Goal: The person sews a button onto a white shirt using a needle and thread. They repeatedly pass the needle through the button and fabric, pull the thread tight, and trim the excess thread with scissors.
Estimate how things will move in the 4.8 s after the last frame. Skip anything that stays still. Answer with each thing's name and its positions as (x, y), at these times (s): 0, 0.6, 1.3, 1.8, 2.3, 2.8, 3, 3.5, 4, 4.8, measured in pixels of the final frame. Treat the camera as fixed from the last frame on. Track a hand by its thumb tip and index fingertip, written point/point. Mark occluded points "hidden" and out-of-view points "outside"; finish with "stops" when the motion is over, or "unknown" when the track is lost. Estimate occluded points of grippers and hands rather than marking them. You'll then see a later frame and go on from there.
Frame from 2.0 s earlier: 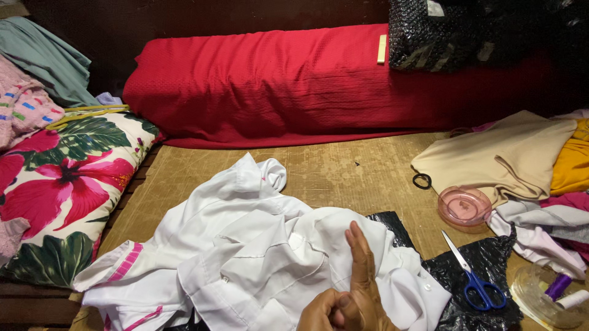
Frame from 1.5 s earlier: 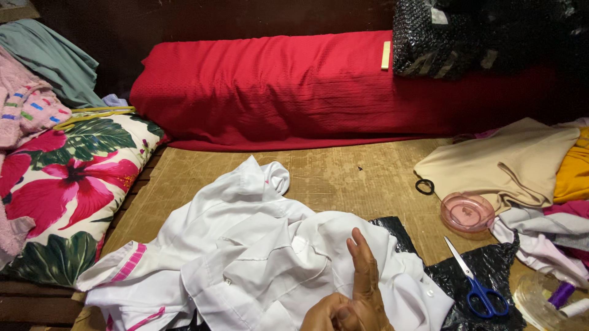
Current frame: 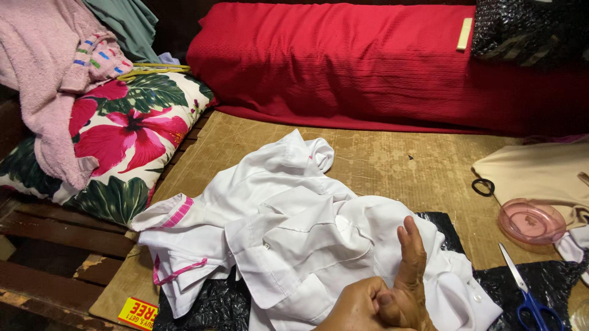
left hand: (411, 327)/(389, 307) (396, 323)/(388, 308) (393, 314)/(389, 302) (395, 310)/(389, 303) (394, 310)/(385, 308) (397, 320)/(390, 303) (400, 327)/(390, 305) outside/(388, 310) stops

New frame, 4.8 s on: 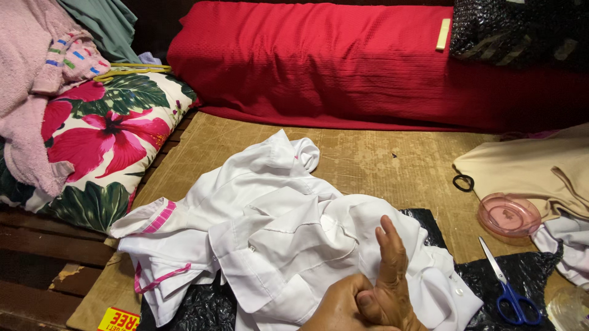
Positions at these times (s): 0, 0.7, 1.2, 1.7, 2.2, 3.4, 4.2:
left hand: (392, 330)/(374, 299) (356, 292)/(329, 287) (350, 302)/(349, 294) (366, 322)/(363, 296) (365, 320)/(362, 312) outside/(331, 278) (349, 325)/(335, 326)
right hand: (366, 278)/(370, 237) (391, 253)/(378, 232) (389, 277)/(381, 268) (409, 255)/(398, 242) (407, 258)/(394, 254) (407, 292)/(410, 288) (422, 261)/(418, 264)

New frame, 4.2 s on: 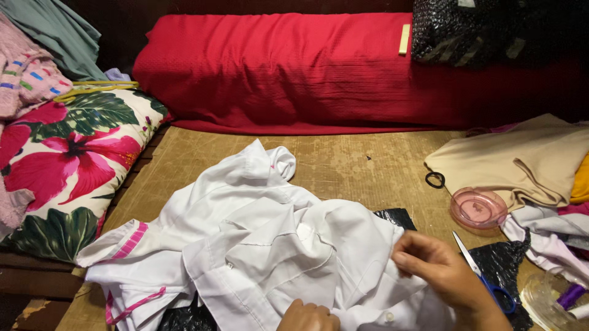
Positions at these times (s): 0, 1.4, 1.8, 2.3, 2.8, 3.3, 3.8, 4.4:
white button-up shirt: (302, 260) (292, 248) stops
sewing needle with white thread: (396, 252) (312, 271) (306, 277) (306, 280) (307, 281) (305, 282) (299, 278) (300, 276)
left hand: (332, 328)/(319, 330) (291, 288)/(297, 287) (292, 288)/(295, 285) (293, 289)/(296, 288) (294, 290)/(295, 288) (296, 289)/(295, 289) (298, 284)/(297, 286) (298, 283)/(298, 285)
right hand: (394, 258)/(392, 261) (333, 274)/(320, 265) (320, 282)/(314, 278) (322, 286)/(316, 281) (321, 286)/(316, 283) (318, 292)/(313, 285) (306, 293)/(305, 281) (300, 292)/(303, 281)

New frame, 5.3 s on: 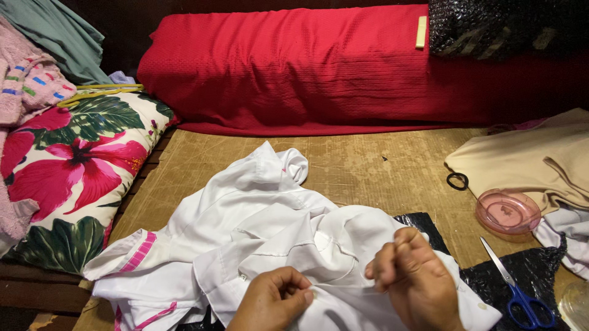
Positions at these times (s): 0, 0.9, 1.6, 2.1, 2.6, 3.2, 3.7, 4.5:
sewing needle with white thread: (374, 268) (463, 244) (354, 281) (332, 300) (328, 301) (327, 303) (316, 304) (322, 300)
left hand: (313, 296)/(310, 294) (276, 269)/(272, 270) (318, 323)/(316, 325) (309, 303)/(313, 305) (307, 301)/(310, 305) (307, 302)/(308, 306) (308, 309)/(306, 304) (313, 308)/(314, 304)
right hand: (405, 245)/(395, 246) (518, 221)/(503, 233) (365, 285)/(364, 283) (343, 303)/(341, 298) (345, 306)/(340, 298) (340, 308)/(341, 300) (323, 309)/(328, 300) (330, 296)/(329, 307)

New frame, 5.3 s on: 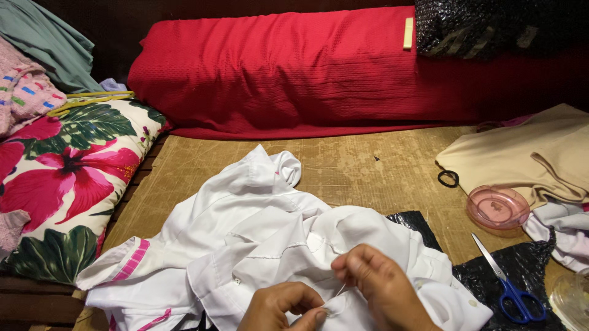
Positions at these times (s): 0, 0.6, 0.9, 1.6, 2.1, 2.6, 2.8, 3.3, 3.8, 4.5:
sewing needle with white thread: (343, 282) (423, 215) (446, 212) (334, 291) (325, 308) stops
right hand: (353, 259)/(346, 266) (430, 216)/(429, 229) (446, 215)/(445, 214) (339, 289)/(339, 288) (331, 307)/(336, 306) (330, 310)/(337, 308) stops

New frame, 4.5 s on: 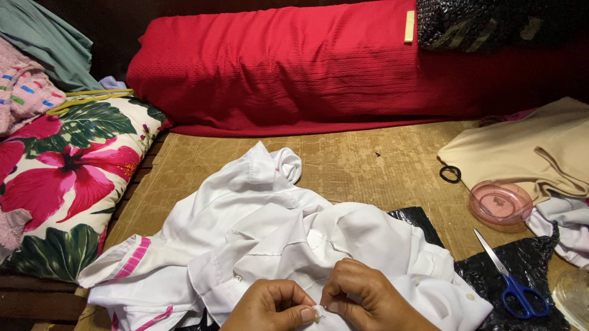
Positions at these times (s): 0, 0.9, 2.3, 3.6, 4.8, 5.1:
sewing needle with white thread: (321, 307) (318, 309) (413, 242) (313, 292) (320, 286) (322, 284)
left hand: (311, 314)/(310, 314) (311, 310)/(310, 312) (278, 275)/(275, 277) (305, 295)/(301, 294) (311, 296)/(308, 292) (310, 296)/(308, 290)
right hand: (330, 308)/(335, 305) (328, 312)/(329, 306) (415, 252)/(414, 243) (328, 303)/(325, 295) (328, 280)/(323, 285) (327, 285)/(331, 294)

